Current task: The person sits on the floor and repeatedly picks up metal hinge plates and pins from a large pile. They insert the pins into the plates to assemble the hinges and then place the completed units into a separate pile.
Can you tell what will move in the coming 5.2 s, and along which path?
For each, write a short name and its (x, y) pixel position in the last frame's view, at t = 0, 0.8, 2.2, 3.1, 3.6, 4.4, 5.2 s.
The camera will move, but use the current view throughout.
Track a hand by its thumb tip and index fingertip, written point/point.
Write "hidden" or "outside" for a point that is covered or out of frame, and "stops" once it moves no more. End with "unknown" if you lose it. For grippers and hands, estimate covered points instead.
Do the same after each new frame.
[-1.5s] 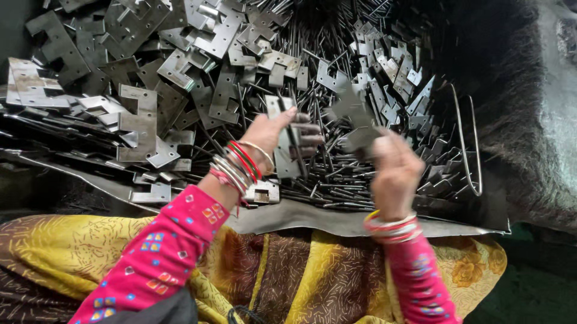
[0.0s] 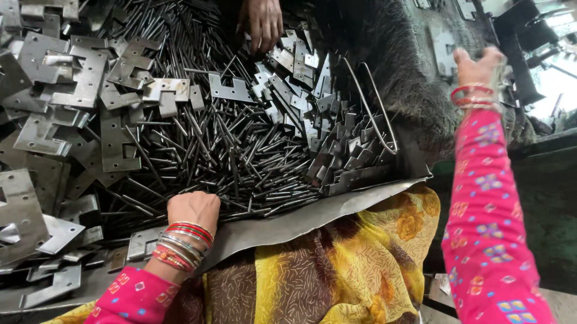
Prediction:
notched steel hinge plate: (149, 243) (173, 198) (123, 163) (100, 111) (197, 166) (461, 50) (496, 84)
dark steel hinge plate: hidden hidden (294, 119) (277, 137) (212, 166) (473, 48) (502, 86)
dull notched hinge plate: hidden hidden (143, 217) (143, 217) (143, 217) (179, 202) (183, 194)
left hand: (206, 210)/(207, 215) (133, 163)/(127, 154) (155, 140)/(129, 128) (131, 130)/(131, 96) (213, 165)/(214, 149) (166, 178)/(144, 177) (189, 173)/(180, 156)
right hand: (460, 56)/(483, 53) (315, 100)/(329, 93) (331, 81)/(315, 84) (294, 90)/(288, 92) (240, 157)/(236, 140) (471, 50)/(487, 43) (311, 150)/(308, 134)

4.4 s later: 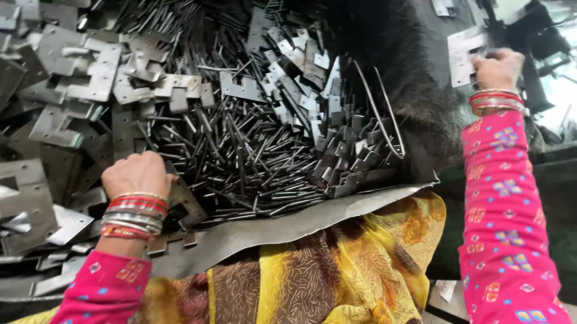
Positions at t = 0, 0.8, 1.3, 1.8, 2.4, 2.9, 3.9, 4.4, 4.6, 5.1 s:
notched steel hinge plate: (465, 56) (501, 90) hidden hidden hidden hidden hidden hidden hidden hidden
dark steel hinge plate: (478, 54) (507, 92) hidden hidden hidden hidden hidden hidden hidden hidden
dull notched hinge plate: (185, 202) (191, 194) (139, 126) (250, 204) (181, 172) (224, 182) (335, 105) (453, 55) (461, 50) hidden
grey steel hinge plate: hidden hidden hidden (283, 138) (292, 136) (208, 168) (344, 103) (463, 57) (469, 52) hidden
steel hinge pin: hidden hidden hidden hidden (199, 155) (243, 201) hidden hidden hidden hidden
rusty brown hinge plate: (171, 240) (171, 240) (171, 240) (171, 240) (171, 240) (171, 240) (176, 180) (180, 133) (79, 125) (209, 187)
left hand: (173, 178)/(151, 176) (196, 173)/(188, 157) (163, 150)/(164, 99) (243, 205)/(240, 202) (206, 151)/(218, 146) (222, 156)/(239, 158) (194, 218)/(194, 220) (116, 125)/(134, 131) (16, 100)/(54, 107) (205, 140)/(235, 169)
right hand: (476, 56)/(491, 49) (316, 152)/(313, 137) (289, 161)/(274, 140) (290, 133)/(290, 126) (301, 123)/(304, 116) (259, 157)/(258, 143) (356, 120)/(353, 110) (475, 54)/(488, 41) (406, 90)/(410, 83) (345, 154)/(341, 144)

